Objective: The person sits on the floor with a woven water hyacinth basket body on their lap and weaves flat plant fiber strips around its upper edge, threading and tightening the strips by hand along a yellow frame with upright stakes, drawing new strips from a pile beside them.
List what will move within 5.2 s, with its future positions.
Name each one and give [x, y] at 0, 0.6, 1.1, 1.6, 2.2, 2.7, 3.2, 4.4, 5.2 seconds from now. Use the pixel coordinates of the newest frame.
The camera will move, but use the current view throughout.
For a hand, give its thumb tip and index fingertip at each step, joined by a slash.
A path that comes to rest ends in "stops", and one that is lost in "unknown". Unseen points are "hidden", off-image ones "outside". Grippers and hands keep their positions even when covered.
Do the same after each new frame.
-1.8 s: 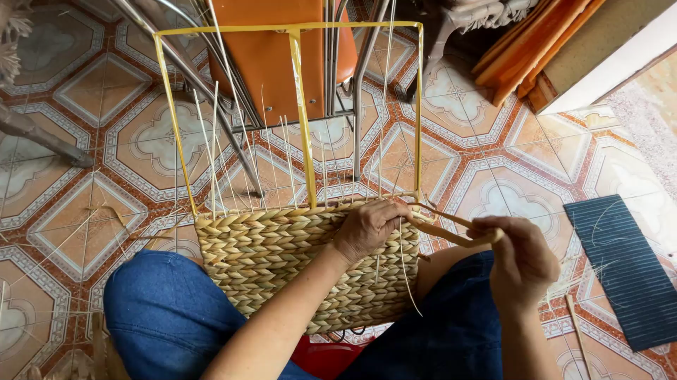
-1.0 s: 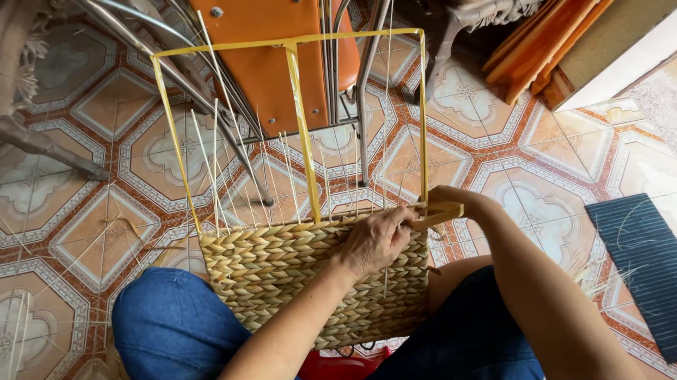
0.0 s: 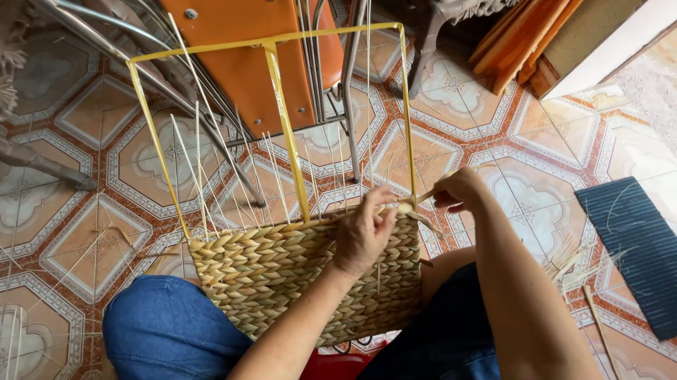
flat tan fiber strip: [423, 201] [461, 194] [433, 187] [434, 296] [430, 298] [441, 283] [455, 268] [469, 210] [464, 268]
left hand: [395, 207]/[384, 189] [425, 206]/[415, 200] [378, 187]/[394, 190] [404, 264]/[424, 254] [397, 225]/[402, 212] [406, 216]/[406, 208] [406, 204]/[406, 202] [403, 203]/[403, 212] [401, 300]/[382, 292]
right hand: [435, 183]/[435, 193] [449, 210]/[446, 206] [430, 205]/[433, 202] [416, 189]/[402, 188] [408, 185]/[404, 195] [423, 184]/[406, 203] [429, 182]/[411, 202] [429, 208]/[425, 197] [418, 208]/[417, 196]

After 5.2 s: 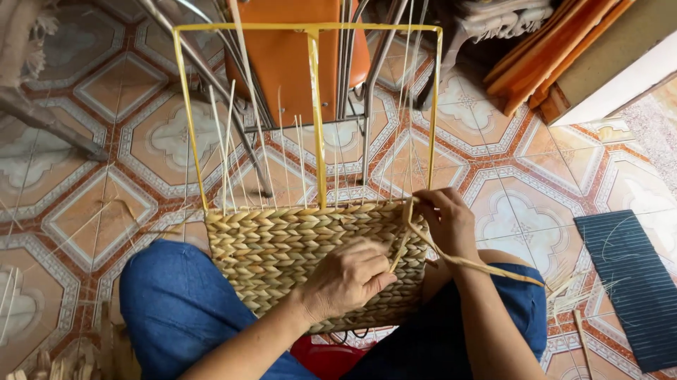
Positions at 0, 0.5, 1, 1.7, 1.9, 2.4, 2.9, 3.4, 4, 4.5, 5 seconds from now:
flat tan fiber strip: [460, 261] [442, 248] [439, 222] [395, 233] [398, 201] [310, 163] [315, 161] [377, 267] [378, 258] [298, 228] [329, 172]
left hand: [404, 278]/[385, 272] [398, 220]/[394, 227] [417, 212]/[414, 212] [382, 225]/[372, 200] [386, 221]/[395, 202] [359, 211]/[367, 197] [389, 204]/[389, 198] [407, 225]/[406, 219] [356, 203]/[351, 194] [371, 209]/[378, 197] [385, 195]/[379, 185]
right hand: [420, 202]/[419, 190] [416, 195]/[418, 189] [417, 187]/[418, 185] [410, 189]/[414, 186] [427, 188]/[425, 182] [402, 193]/[405, 187] [408, 191]/[409, 185] [398, 194]/[399, 191] [404, 188]/[406, 184] [414, 189]/[410, 184] [395, 189]/[396, 182]

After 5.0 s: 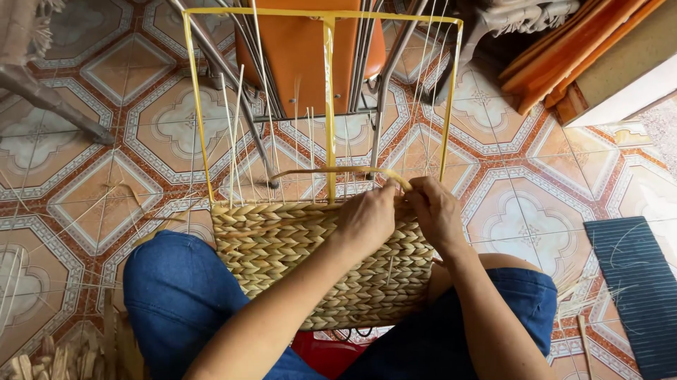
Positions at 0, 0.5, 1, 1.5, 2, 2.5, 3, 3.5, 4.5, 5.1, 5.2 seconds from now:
flat tan fiber strip: [344, 170] [391, 200] [365, 261] [369, 260] [396, 212] [295, 198] [329, 206] [299, 207] [291, 209] [320, 154] [331, 146]
left hand: [400, 197]/[394, 187] [392, 216]/[407, 216] [380, 209]/[376, 180] [363, 208]/[351, 211] [377, 218]/[382, 208] [385, 207]/[369, 197] [396, 211]/[385, 217] [371, 201]/[370, 173] [349, 206]/[363, 192] [360, 201]/[352, 203] [359, 183]/[357, 163]
right hand: [410, 192]/[412, 185] [406, 191]/[405, 185] [403, 197]/[404, 190] [403, 195]/[407, 190] [416, 173]/[414, 176] [398, 198]/[397, 192] [403, 190]/[402, 188] [396, 194]/[394, 191] [391, 200]/[397, 188] [375, 197]/[380, 190] [376, 197]/[382, 190]

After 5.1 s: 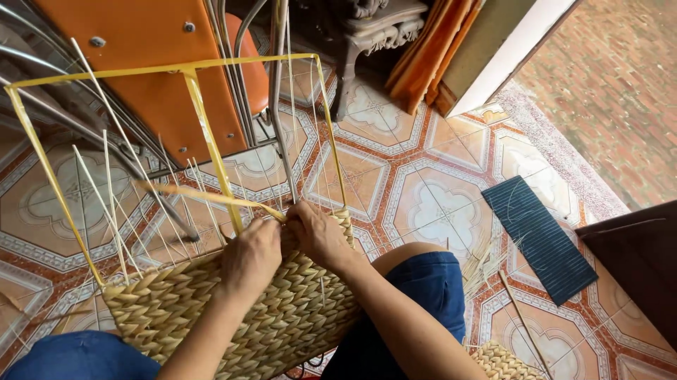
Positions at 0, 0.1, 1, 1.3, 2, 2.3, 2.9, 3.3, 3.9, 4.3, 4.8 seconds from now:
woven basket panel with yellow frame: [241, 285] [240, 279] [258, 273] [256, 276] [259, 279] [263, 275] [262, 275] [255, 281] [258, 280] stops
flat tan fiber strip: [222, 198] [231, 188] [273, 240] [245, 249] [248, 217] [283, 178] [257, 249] [271, 245] [252, 197] [270, 240] [258, 242]
left hand: [278, 231]/[273, 235] [272, 215]/[266, 195] [272, 256]/[257, 258] [207, 252]/[193, 255] [257, 241]/[235, 242] [286, 217]/[285, 214] [241, 252]/[227, 260] [276, 279]/[256, 251] [264, 238]/[253, 231] [268, 247]/[266, 239] [245, 258]/[231, 243]
right hand: [290, 223]/[293, 215] [291, 223]/[294, 214] [293, 219]/[294, 213] [293, 215]/[297, 212] [285, 224]/[284, 217] [293, 219]/[295, 215] [285, 224]/[287, 220] [288, 222]/[290, 214] [278, 227]/[280, 221] [280, 226]/[281, 223] [269, 224]/[269, 221]

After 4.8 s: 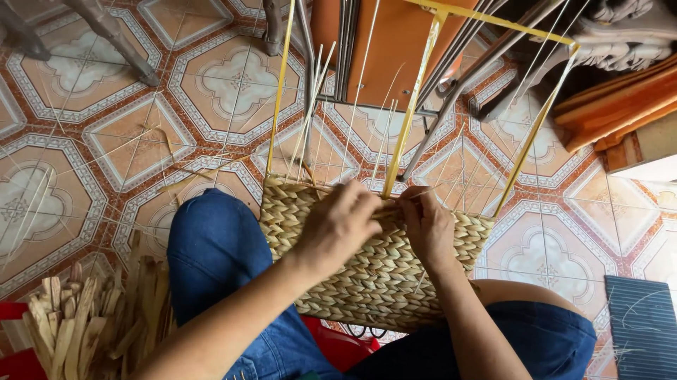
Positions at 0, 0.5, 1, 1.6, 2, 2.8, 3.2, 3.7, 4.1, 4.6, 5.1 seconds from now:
flat tan fiber strip: [389, 207] [378, 196] [364, 150] [369, 253] [368, 252] [385, 209] [366, 247] [370, 247] [371, 248] [372, 247] [371, 243]
left hand: [372, 214]/[369, 195] [368, 198]/[363, 191] [376, 223]/[376, 216] [386, 206]/[384, 199] [388, 210]/[390, 206] [393, 210]/[389, 202] [389, 207]/[386, 199] [369, 204]/[371, 199] [375, 203]/[368, 194] [377, 202]/[375, 193] [342, 200]/[347, 201]
right hand: [405, 196]/[407, 194] [391, 202]/[391, 192] [395, 200]/[397, 194] [397, 214]/[398, 204] [420, 173]/[412, 171] [400, 196]/[397, 191] [400, 199]/[392, 192] [403, 183]/[400, 180] [393, 193]/[387, 190] [392, 191]/[384, 188] [414, 206]/[423, 199]

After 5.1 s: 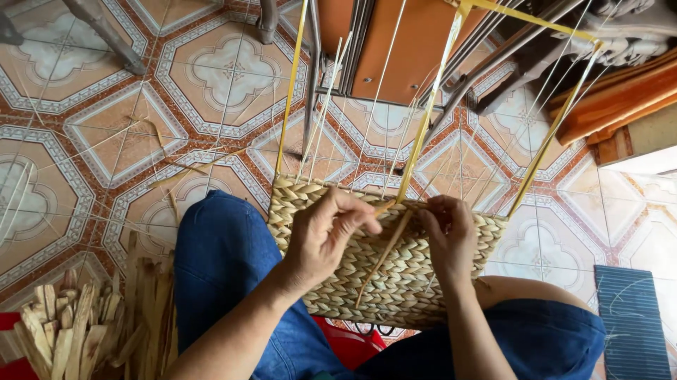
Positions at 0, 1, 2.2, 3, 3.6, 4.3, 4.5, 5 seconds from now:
flat tan fiber strip: [385, 251] [371, 204] [375, 186] [376, 168] [374, 198] [379, 198] [371, 197] [377, 194]
left hand: [362, 211]/[365, 211] [365, 226]/[359, 212] [384, 216]/[392, 207] [378, 207]/[376, 193] [360, 195]/[349, 195] [345, 209]/[361, 193] [358, 197]/[360, 193] [375, 199]/[372, 194]
right hand: [424, 210]/[433, 203] [381, 207]/[378, 195] [390, 201]/[397, 190] [396, 201]/[398, 198] [397, 195]/[401, 192] [416, 191]/[409, 188] [380, 208]/[380, 191] [375, 200]/[379, 192]

